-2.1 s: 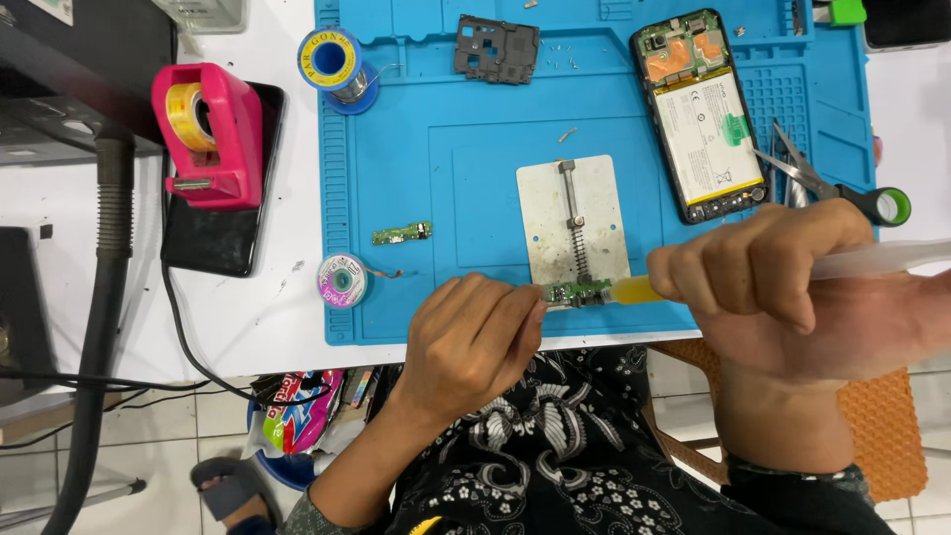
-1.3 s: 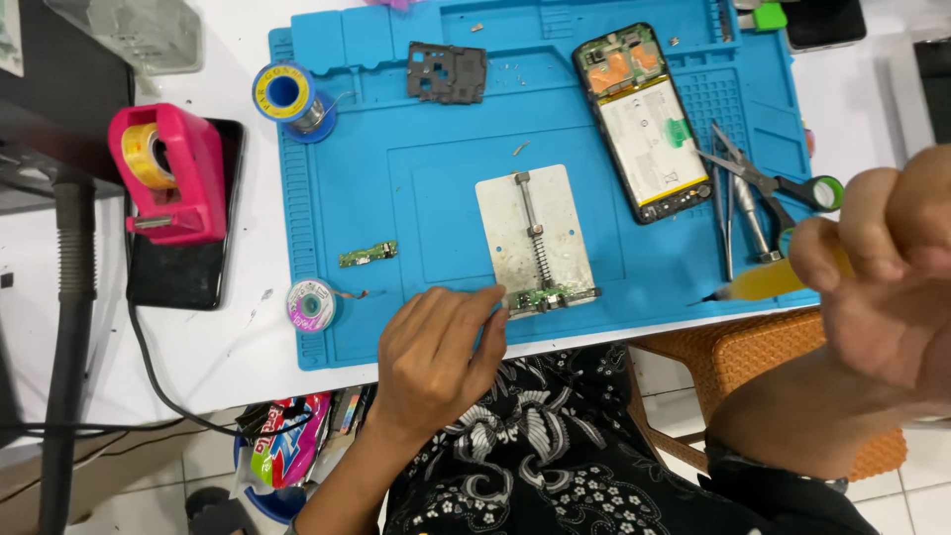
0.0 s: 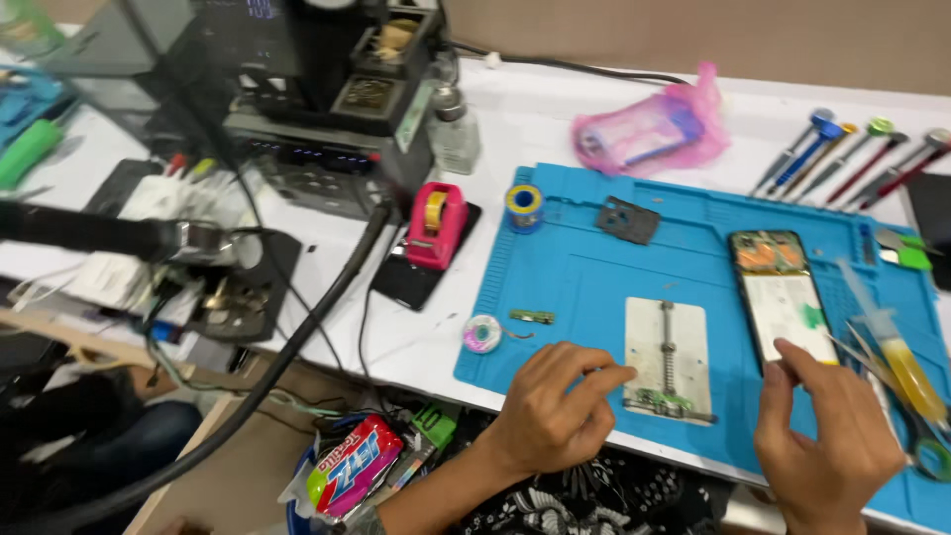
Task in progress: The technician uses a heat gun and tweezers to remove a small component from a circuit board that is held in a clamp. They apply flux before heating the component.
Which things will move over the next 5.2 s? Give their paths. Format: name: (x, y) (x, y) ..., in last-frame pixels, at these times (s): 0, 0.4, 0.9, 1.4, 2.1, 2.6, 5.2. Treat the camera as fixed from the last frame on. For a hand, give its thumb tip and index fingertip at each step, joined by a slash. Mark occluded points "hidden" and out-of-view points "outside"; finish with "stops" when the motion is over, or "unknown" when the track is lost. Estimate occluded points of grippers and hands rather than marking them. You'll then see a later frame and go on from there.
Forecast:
black and teal heat gun: (92, 230) (92, 230) (27, 239) (193, 347) outside outside (434, 507)
left hand: (601, 391)/(632, 381) (13, 290)/outside (19, 215)/(4, 217) unknown
right hand: (783, 364)/(781, 354) (770, 355)/(777, 338) (754, 360)/(758, 351) (758, 362)/(755, 353) (830, 391)/(807, 381) (928, 493)/(766, 395) (376, 225)/(300, 206)

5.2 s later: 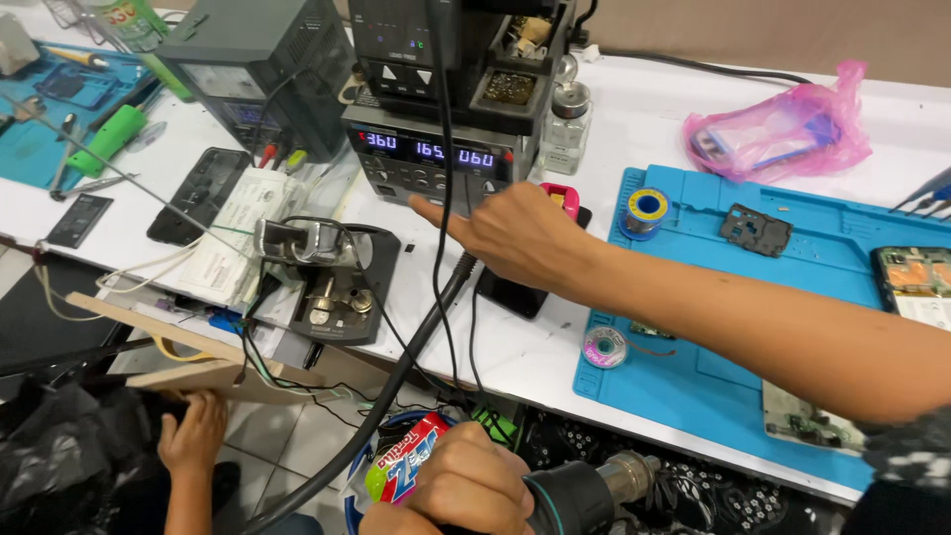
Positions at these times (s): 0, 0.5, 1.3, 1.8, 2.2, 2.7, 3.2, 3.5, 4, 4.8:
black and teal heat gun: (520, 513) outside (715, 472) (737, 376) (811, 319) (805, 322) (861, 269) (831, 285) (803, 267) (812, 271)
left hand: (147, 397)/(174, 386) (258, 382)/(253, 374) (736, 499)/(691, 474) (745, 392)/(721, 354) (840, 335)/(807, 303) (838, 332)/(794, 304) (912, 281)/(862, 259) (870, 290)/(835, 271) (831, 267)/(805, 255) (845, 273)/(816, 261)
right hand: (501, 224)/(425, 201) (920, 459)/(888, 392) outside outside outside outside outside outside outside outside

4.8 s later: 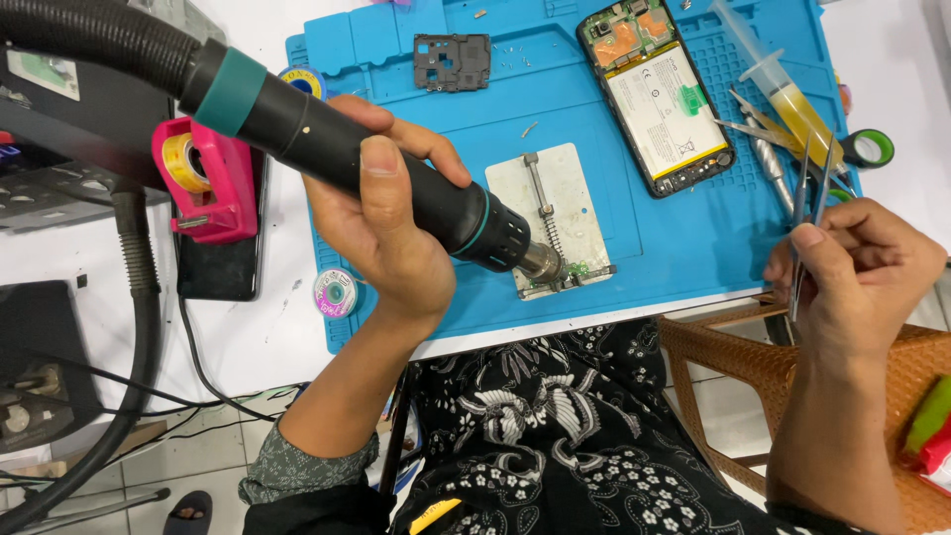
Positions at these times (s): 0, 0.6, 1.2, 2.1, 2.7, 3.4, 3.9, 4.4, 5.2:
black and teal heat gun: (364, 165) (367, 166) (368, 175) (359, 181) (363, 183) (359, 188) (358, 189) (351, 194) (364, 196)
metal tweezers: (804, 226) (803, 225) (805, 224) (797, 231) (789, 220) (791, 215) (705, 304) (624, 349) (617, 347)
left hand: (382, 158)/(388, 135) (389, 160)/(395, 139) (388, 166)/(393, 141) (387, 178)/(391, 147) (396, 182)/(398, 150) (391, 190)/(392, 154) (387, 186)/(391, 154) (387, 195)/(392, 159) (406, 199)/(399, 159)
right hand: (798, 228)/(816, 253) (796, 227)/(813, 253) (799, 227)/(815, 252) (791, 231)/(799, 236) (780, 228)/(788, 215) (782, 233)/(795, 210) (693, 324)/(690, 292) (629, 371)/(617, 369) (618, 364)/(615, 367)

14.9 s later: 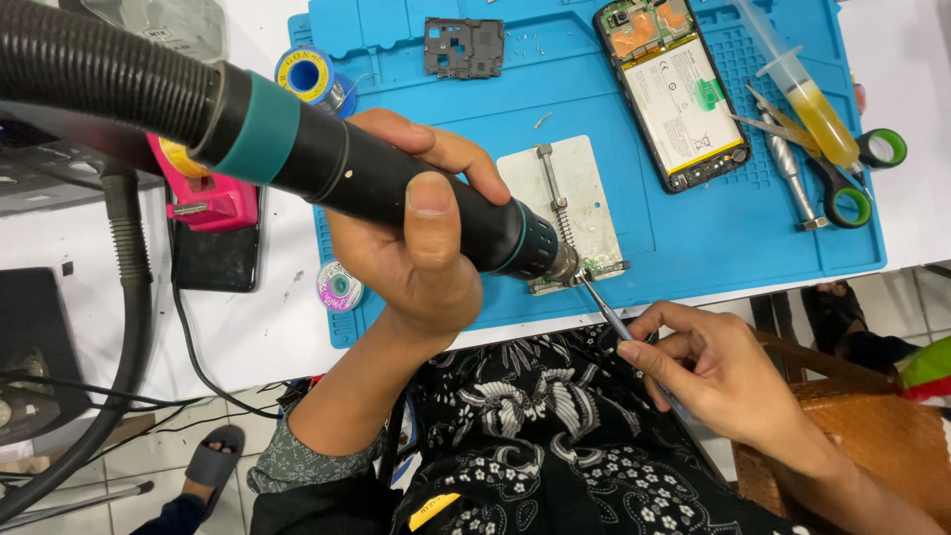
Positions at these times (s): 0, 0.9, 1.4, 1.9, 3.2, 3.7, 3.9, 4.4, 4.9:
black and teal heat gun: (383, 186) (378, 185) (380, 176) (380, 178) (369, 184) (301, 185) (251, 243) (200, 445) (218, 474)
metal tweezers: (627, 339) (627, 339) (629, 339) (628, 340) (631, 342) (641, 347) (677, 336) (730, 296) (728, 306)
small silver charging port component: (582, 275) (582, 275) (582, 275) (582, 275) (582, 275) (585, 276) (634, 259) (689, 265) (663, 323)
left hand: (435, 192)/(422, 149) (432, 186)/(421, 147) (431, 179)/(417, 145) (431, 181)/(418, 145) (422, 186)/(409, 150) (346, 186)/(346, 146) (268, 246)/(285, 196) (104, 503)/(169, 401) (177, 494)/(177, 480)
right hand: (622, 359)/(636, 370) (623, 355)/(637, 371) (622, 358)/(636, 369) (622, 357)/(636, 368) (625, 357)/(639, 370) (641, 365)/(649, 375) (676, 359)/(686, 361) (717, 311)/(739, 295) (755, 324)/(762, 297)

